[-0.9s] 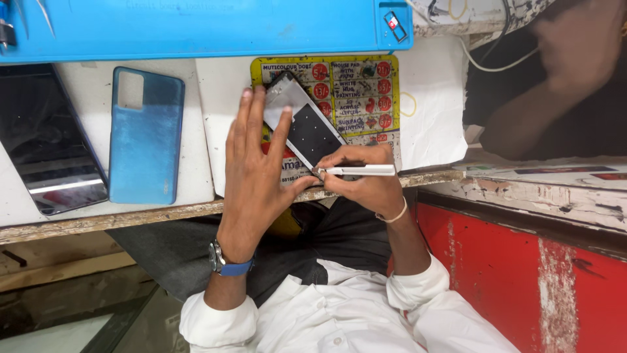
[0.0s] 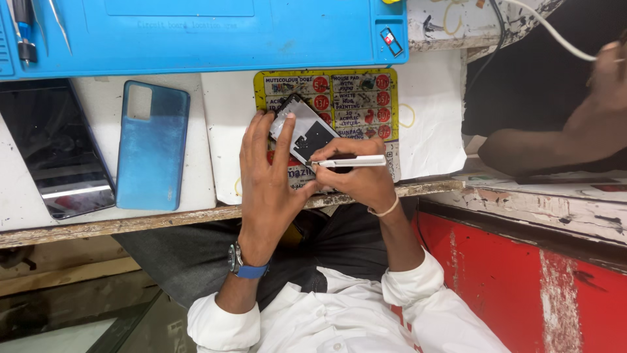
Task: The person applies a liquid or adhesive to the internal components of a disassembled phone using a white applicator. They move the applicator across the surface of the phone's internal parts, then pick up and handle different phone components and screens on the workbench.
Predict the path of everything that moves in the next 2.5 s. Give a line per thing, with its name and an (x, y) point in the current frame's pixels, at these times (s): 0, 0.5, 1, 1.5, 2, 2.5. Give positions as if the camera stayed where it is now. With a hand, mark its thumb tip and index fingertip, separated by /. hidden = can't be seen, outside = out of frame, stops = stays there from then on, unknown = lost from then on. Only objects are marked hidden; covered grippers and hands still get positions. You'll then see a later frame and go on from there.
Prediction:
white applicator pen: (350, 162) (353, 159) (349, 152) (343, 148) (344, 155) (337, 158)
disassembled black and silver phone frame: (309, 135) (313, 140) (307, 140) (310, 144) (311, 144) (309, 150)
left hand: (320, 185)/(291, 117) (316, 181)/(286, 120) (311, 175)/(274, 111) (305, 170)/(277, 114) (307, 172)/(282, 111) (301, 178)/(282, 111)
right hand: (318, 167)/(319, 159) (318, 163)/(317, 155) (316, 162)/(317, 153) (304, 158)/(304, 149) (302, 157)/(303, 148) (293, 165)/(299, 156)

